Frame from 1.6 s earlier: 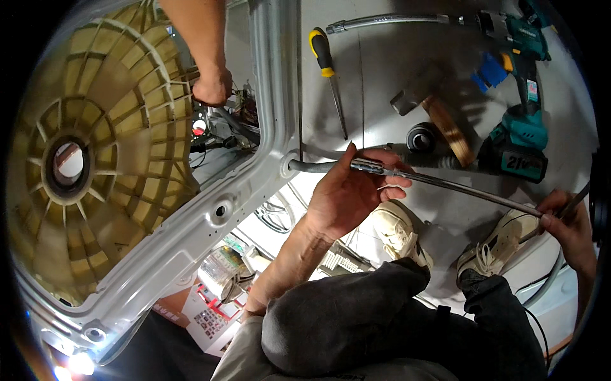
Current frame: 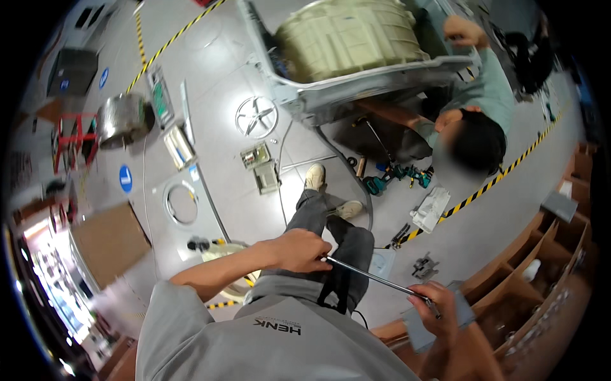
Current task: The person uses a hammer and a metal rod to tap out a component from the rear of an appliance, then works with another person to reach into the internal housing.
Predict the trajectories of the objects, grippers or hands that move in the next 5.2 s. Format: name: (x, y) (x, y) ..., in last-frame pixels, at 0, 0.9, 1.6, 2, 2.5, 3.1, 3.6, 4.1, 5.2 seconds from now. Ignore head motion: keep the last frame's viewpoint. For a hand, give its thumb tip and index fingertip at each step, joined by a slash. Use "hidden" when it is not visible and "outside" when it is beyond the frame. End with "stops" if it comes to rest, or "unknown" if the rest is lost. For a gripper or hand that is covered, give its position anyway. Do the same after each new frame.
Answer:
chrome T-handle socket wrench: (380, 279) (229, 252) (176, 90) (173, 51) (171, 45) (185, 45) (187, 46) (182, 21) (263, 240)
gray washing machine cabinet with plastic tub: (353, 57) (353, 57) (353, 57) (338, 45) (330, 67) (315, 71) (315, 75) (350, 65) (312, 51)
left hand: (330, 268)/(316, 258) (211, 251)/(201, 268) (155, 111)/(138, 130) (162, 68)/(146, 84) (164, 69)/(153, 73) (173, 69)/(161, 71) (172, 69)/(173, 74) (179, 36)/(168, 41) (267, 202)/(252, 179)
right hand: (411, 300)/(413, 291) (259, 249)/(274, 254) (199, 39)/(217, 47) (231, 36)/(254, 27) (239, 41)/(267, 25) (238, 39)/(262, 29) (236, 33)/(261, 25) (228, 20)/(250, 9) (279, 287)/(272, 285)

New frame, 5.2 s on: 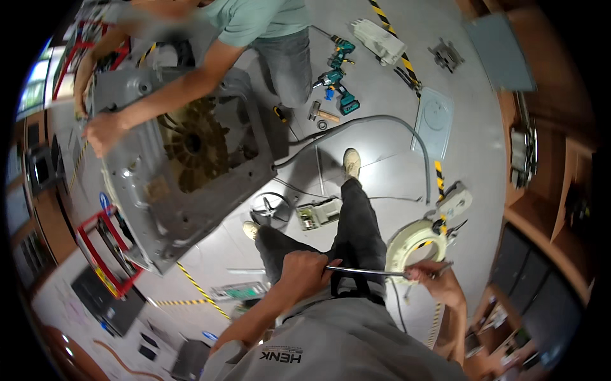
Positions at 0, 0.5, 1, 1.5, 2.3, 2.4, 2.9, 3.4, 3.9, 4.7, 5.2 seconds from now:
chrome T-handle socket wrench: (370, 271) (392, 159) (378, 108) (343, 109) stops
left hand: (339, 264)/(317, 271) (329, 193)/(312, 173) (301, 143)/(293, 138) (324, 139)/(320, 139) (330, 155)/(328, 152) (330, 159)/(328, 155) (308, 155)/(305, 152) (304, 161)/(300, 157) stops
right hand: (412, 272)/(410, 274) (447, 191)/(446, 196) (413, 118)/(418, 120) (400, 112)/(402, 107) (221, 148)/(220, 150) (211, 155)/(211, 157) (208, 140)/(205, 142) (202, 140)/(200, 141) (198, 144)/(197, 146) (198, 141)/(197, 142) (196, 152)/(195, 151)

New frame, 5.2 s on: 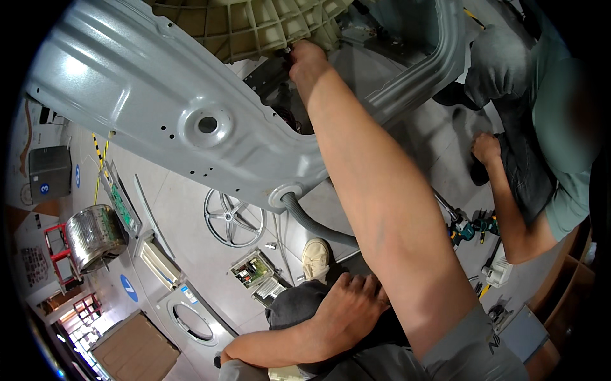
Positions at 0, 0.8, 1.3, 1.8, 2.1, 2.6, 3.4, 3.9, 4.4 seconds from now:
wooden-handled hammer: (418, 239) (418, 239) (418, 239) (418, 239) (418, 239) (418, 239) (422, 237) (420, 238) (421, 257)
small metal bolt: hidden hidden hidden (426, 250) (451, 272) hidden hidden hidden hidden
left hand: (377, 303)/(374, 291) (368, 293)/(369, 285) (382, 305)/(383, 290) (382, 334)/(386, 323) (367, 339)/(373, 324) (360, 336)/(370, 319) (361, 329)/(371, 314) (374, 323)/(381, 307) (326, 264)/(322, 260)
right hand: (290, 40)/(290, 40) (290, 45)/(307, 46) (287, 51)/(295, 52) (418, 260)/(416, 250) (446, 273)/(447, 272) (415, 283)/(418, 283) (406, 247)/(412, 246) (406, 254)/(412, 249) (413, 269)/(417, 273)

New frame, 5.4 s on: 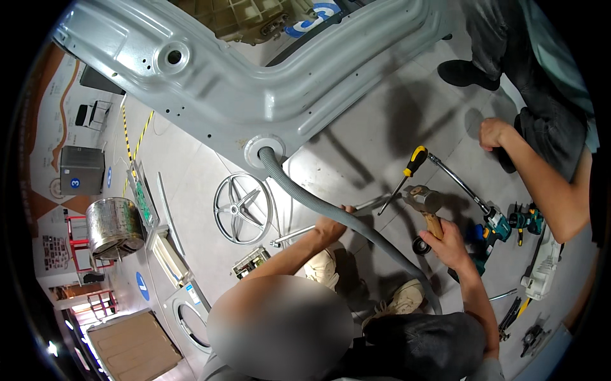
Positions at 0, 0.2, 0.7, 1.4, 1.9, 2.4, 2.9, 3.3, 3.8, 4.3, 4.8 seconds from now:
wooden-handled hammer: (430, 215) (439, 225) (459, 241) (466, 245) (478, 259) (468, 254) (471, 226) (513, 116) (505, 65) (465, 56) (455, 59)
long hex-head metal rod: (329, 221) (304, 223) (184, 236) outside outside outside (320, 16) (329, 22) (335, 21) (334, 18) (342, 18)
left hand: (345, 220)/(349, 212) (308, 229)/(308, 223) (195, 249)/(193, 258) unknown
right hand: (422, 233)/(431, 235) (425, 239)/(436, 239) (438, 262)/(447, 259) (436, 263)/(444, 262) (443, 274)/(449, 272) (436, 276)/(444, 273) (444, 255)/(447, 248) (480, 195)/(474, 178) (474, 139)/(471, 122) (462, 135)/(457, 128) (455, 145)/(453, 135)

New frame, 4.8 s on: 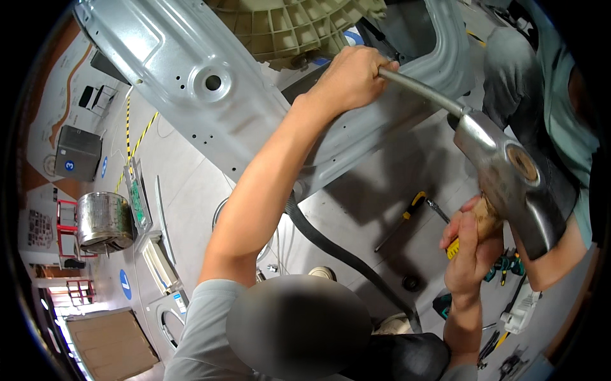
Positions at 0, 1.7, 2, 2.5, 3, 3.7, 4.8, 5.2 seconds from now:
wooden-handled hammer: (496, 205) (510, 240) (509, 237) (509, 238) (508, 240) (489, 203) (515, 242) (519, 251)
long hex-head metal rod: (384, 72) (351, 127) (363, 117) (379, 89) (379, 76) (372, 71) (392, 85) (390, 118)
left hand: (391, 74)/(385, 75) (376, 119)/(346, 124) (385, 111)/(358, 113) (396, 90)/(378, 87) (395, 73)/(375, 76) (396, 68)/(373, 76) (402, 82)/(390, 83) (408, 103)/(376, 111)
right hand: (466, 222)/(465, 212) (482, 247)/(478, 233) (482, 247)/(475, 233) (483, 244)/(477, 228) (480, 247)/(477, 227) (470, 230)/(462, 219) (482, 248)/(488, 217) (491, 255)/(495, 219)

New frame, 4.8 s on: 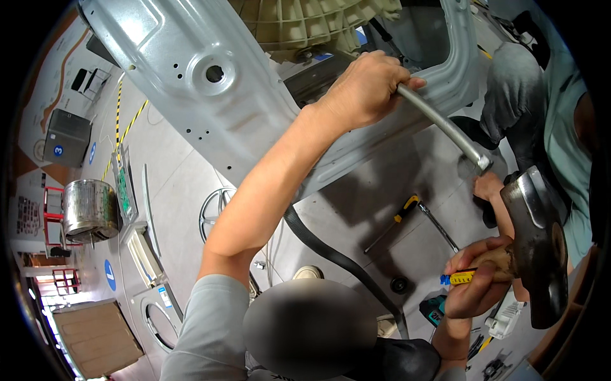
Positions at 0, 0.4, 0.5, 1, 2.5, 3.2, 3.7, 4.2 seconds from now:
wooden-handled hammer: (511, 259) (515, 267) (516, 267) (511, 267) (511, 263) (496, 275) (449, 305) (450, 293)
long hex-head metal rod: (403, 90) (402, 125) (390, 119) (372, 110) (347, 142) (342, 129) (332, 121) (345, 106)
left hand: (414, 89)/(401, 88) (422, 112)/(388, 116) (412, 109)/(376, 115) (394, 104)/(366, 107) (329, 131)/(339, 124) (323, 118)/(333, 111) (319, 113)/(329, 107) (315, 103)/(324, 97)
right hand: (480, 262)/(487, 232) (488, 270)/(493, 234) (487, 271)/(492, 235) (484, 271)/(489, 237) (487, 268)/(489, 236) (465, 287)/(474, 249) (402, 302)/(420, 282) (400, 288)/(413, 273)

